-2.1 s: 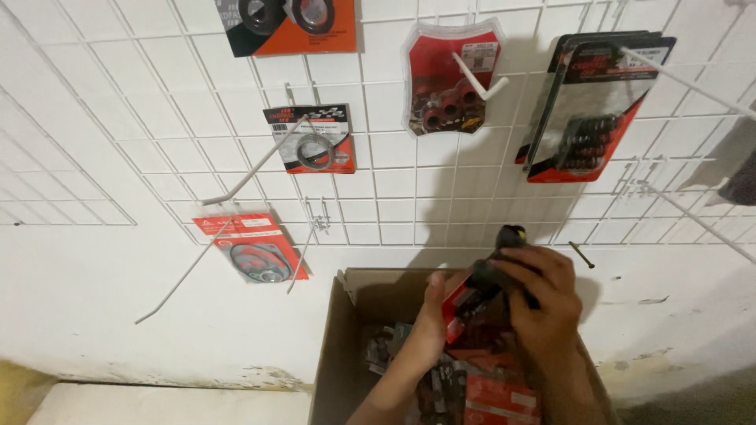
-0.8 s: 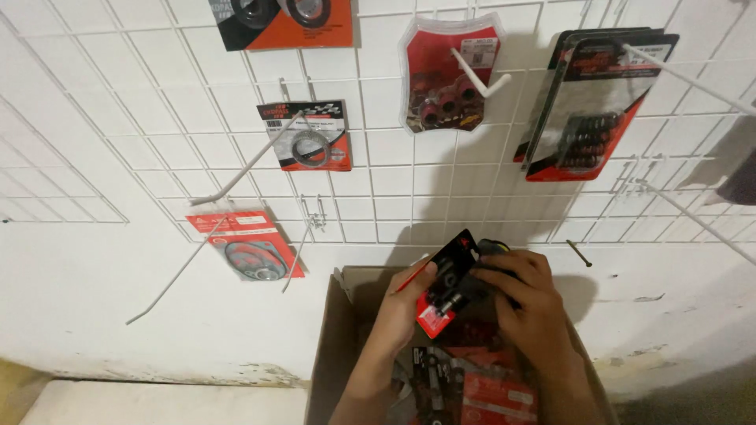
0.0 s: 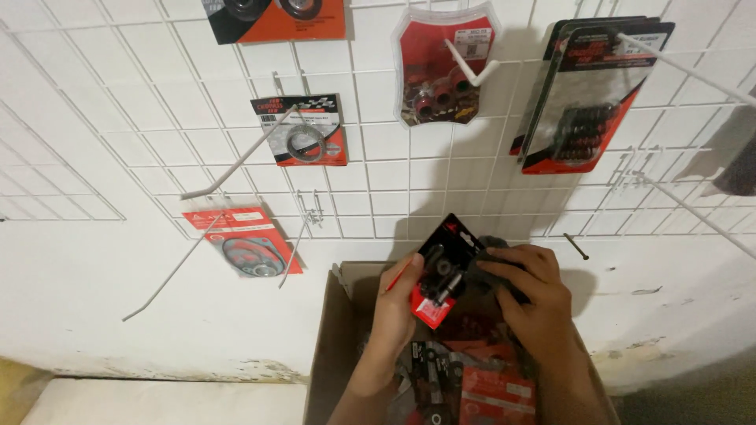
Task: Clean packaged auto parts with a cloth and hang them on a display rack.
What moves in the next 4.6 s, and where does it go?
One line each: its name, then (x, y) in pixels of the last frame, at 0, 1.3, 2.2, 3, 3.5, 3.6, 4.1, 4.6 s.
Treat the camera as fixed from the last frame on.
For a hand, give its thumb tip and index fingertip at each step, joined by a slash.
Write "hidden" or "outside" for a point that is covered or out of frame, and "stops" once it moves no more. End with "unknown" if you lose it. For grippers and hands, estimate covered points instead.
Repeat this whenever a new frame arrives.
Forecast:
black and red auto part blister pack: (444, 273) (439, 252) (450, 260) (464, 273) (457, 276) (463, 281) (465, 284) (459, 285)
dark gray cloth with yellow patch: (487, 269) (450, 301) (495, 294) (488, 285) (488, 281) (501, 284) (506, 286) (498, 291)
left hand: (422, 262)/(440, 255) (403, 267)/(411, 227) (431, 264)/(439, 232) (453, 266)/(471, 240) (443, 260)/(465, 238) (445, 261)/(469, 240) (443, 262)/(474, 244) (438, 264)/(473, 242)
right hand: (494, 289)/(482, 267) (448, 320)/(443, 297) (484, 286)/(489, 271) (481, 296)/(481, 278) (471, 297)/(469, 282) (484, 286)/(484, 269) (495, 284)/(496, 266) (484, 292)/(485, 274)

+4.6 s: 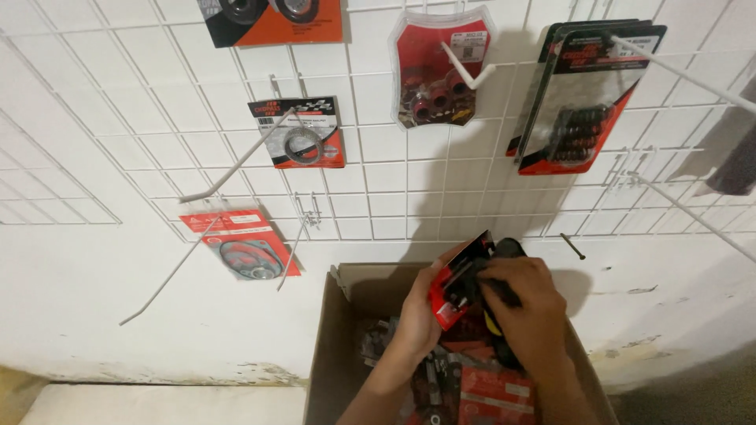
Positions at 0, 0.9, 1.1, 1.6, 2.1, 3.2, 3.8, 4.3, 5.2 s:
black and red auto part blister pack: (458, 283) (460, 300) (454, 296) (466, 298) (467, 301) (454, 291) (453, 284) (471, 303) (460, 286)
dark gray cloth with yellow patch: (497, 289) (494, 283) (484, 288) (507, 294) (508, 290) (494, 294) (492, 293) (513, 288) (507, 299)
left hand: (438, 263)/(472, 241) (448, 267)/(478, 256) (440, 266)/(473, 258) (435, 264)/(476, 257) (434, 262)/(481, 263) (445, 270)/(468, 258) (440, 263)/(464, 246) (459, 275)/(480, 265) (443, 268)/(460, 248)
right hand: (483, 291)/(484, 273) (474, 295)/(476, 282) (466, 302)/(465, 288) (490, 281)/(494, 265) (494, 286)/(498, 269) (484, 287)/(486, 270) (477, 296)/(478, 281) (502, 279)/(508, 269) (495, 288)/(495, 269)

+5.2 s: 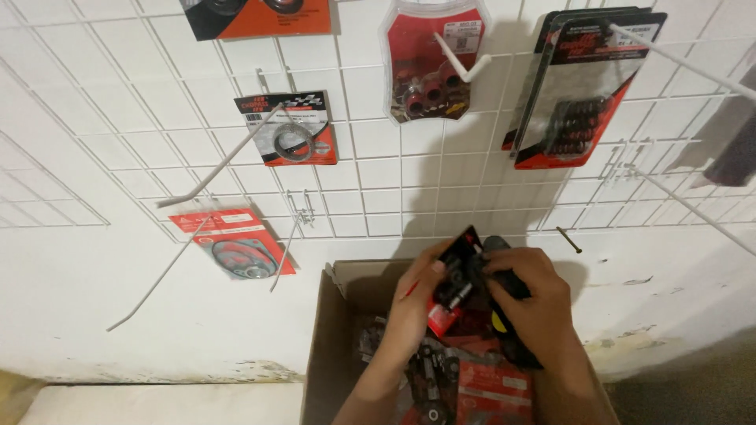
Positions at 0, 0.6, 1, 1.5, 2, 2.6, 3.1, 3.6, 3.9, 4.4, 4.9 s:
black and red auto part blister pack: (456, 283) (476, 286) (439, 273) (452, 267) (467, 254) (466, 271) (477, 282) (456, 290) (457, 278) (458, 308) (459, 284)
dark gray cloth with yellow patch: (503, 295) (506, 316) (487, 313) (524, 291) (502, 262) (499, 261) (509, 258) (486, 265) (489, 265) (480, 271) (494, 268)
left hand: (438, 266)/(455, 245) (433, 253)/(454, 264) (411, 250)/(430, 253) (410, 251)/(432, 247) (445, 264)/(462, 256) (451, 264)/(475, 243) (459, 268)/(483, 250) (445, 260)/(473, 247) (441, 261)/(464, 242) (453, 269)/(472, 250) (443, 261)/(473, 252)
right hand: (491, 285)/(491, 265) (484, 287)/(496, 242) (486, 314)/(490, 265) (525, 275)/(510, 239) (510, 267)/(519, 229) (508, 273)/(509, 233) (517, 269)/(514, 235) (494, 282)/(479, 256) (498, 275)/(483, 252) (495, 284)/(476, 262) (503, 277)/(487, 258)

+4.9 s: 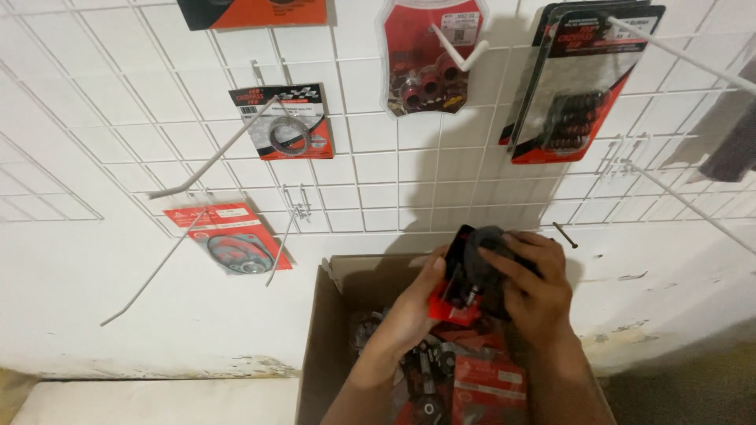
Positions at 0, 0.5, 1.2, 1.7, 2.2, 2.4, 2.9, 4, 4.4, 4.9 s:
black and red auto part blister pack: (456, 281) (444, 262) (416, 244) (423, 245) (461, 270) (451, 258) (445, 258) (459, 270) (453, 278) (457, 284)
dark gray cloth with yellow patch: (490, 264) (486, 265) (441, 296) (434, 307) (481, 274) (470, 282) (470, 291) (483, 283) (485, 273) (486, 263)
left hand: (439, 258)/(470, 248) (416, 247)/(442, 234) (383, 246)/(424, 219) (394, 253)/(426, 222) (438, 260)/(462, 238) (428, 256)/(448, 232) (451, 292)/(434, 229) (444, 260)/(463, 239) (435, 255)/(464, 240) (412, 251)/(468, 242)
right hand: (499, 273)/(483, 255) (505, 271)/(483, 247) (463, 314)/(437, 291) (461, 324)/(432, 298) (501, 291)/(485, 258) (491, 297)/(470, 268) (469, 299)/(466, 257) (501, 301)/(479, 272) (501, 293)/(482, 260) (496, 282)/(476, 253)

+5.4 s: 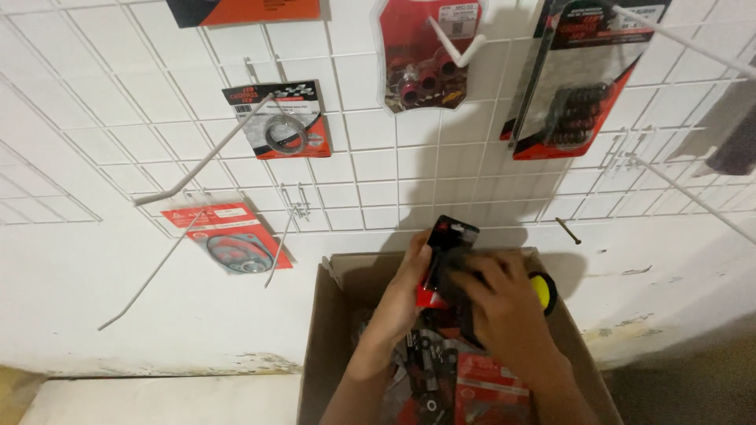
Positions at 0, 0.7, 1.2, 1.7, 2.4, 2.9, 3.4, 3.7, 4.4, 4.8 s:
black and red auto part blister pack: (441, 260) (459, 278) (462, 286) (462, 302) (464, 278) (431, 248) (426, 243) (414, 243) (422, 248) (454, 258)
dark gray cloth with yellow patch: (461, 281) (493, 262) (485, 267) (480, 268) (490, 268) (474, 288) (472, 283) (436, 309) (460, 302) (472, 282)
left hand: (428, 251)/(446, 233) (451, 264)/(465, 242) (459, 269)/(472, 245) (456, 268)/(469, 245) (454, 253)/(467, 233) (399, 240)/(422, 217) (386, 242)/(417, 216) (380, 265)/(387, 223) (390, 266)/(396, 221) (421, 253)/(445, 228)
right hand: (475, 296)/(454, 263) (505, 282)/(491, 245) (504, 286)/(493, 248) (496, 289)/(481, 253) (506, 277)/(494, 249) (494, 302)/(474, 272) (488, 300)/(473, 267) (450, 328)/(437, 292) (476, 311)/(458, 281) (495, 300)/(476, 260)

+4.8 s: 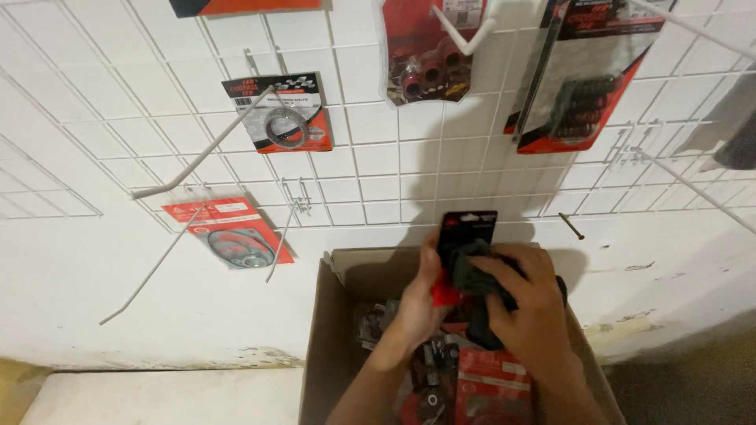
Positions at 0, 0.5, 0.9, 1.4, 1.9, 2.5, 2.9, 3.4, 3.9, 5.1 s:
black and red auto part blister pack: (458, 254) (459, 259) (464, 253) (460, 258) (460, 272) (464, 270) (467, 273) (464, 269) (459, 262) (472, 306)
dark gray cloth with yellow patch: (477, 279) (479, 277) (459, 284) (471, 287) (491, 268) (488, 278) (495, 279) (486, 288) (483, 289) (498, 280)
left hand: (425, 249)/(449, 223) (434, 249)/(456, 224) (420, 245)/(468, 229) (436, 246)/(468, 235) (447, 251)/(467, 233) (451, 254)/(471, 235) (454, 255)/(474, 237) (450, 254)/(471, 236) (442, 249)/(462, 231) (469, 270)/(482, 256)
right hand: (500, 297)/(481, 256) (496, 288)/(477, 261) (473, 304)/(448, 284) (487, 299)/(461, 274) (506, 284)/(487, 255) (501, 292)/(484, 263) (510, 292)/(494, 259) (499, 303)/(480, 272) (497, 303)/(476, 273) (512, 294)/(498, 258)

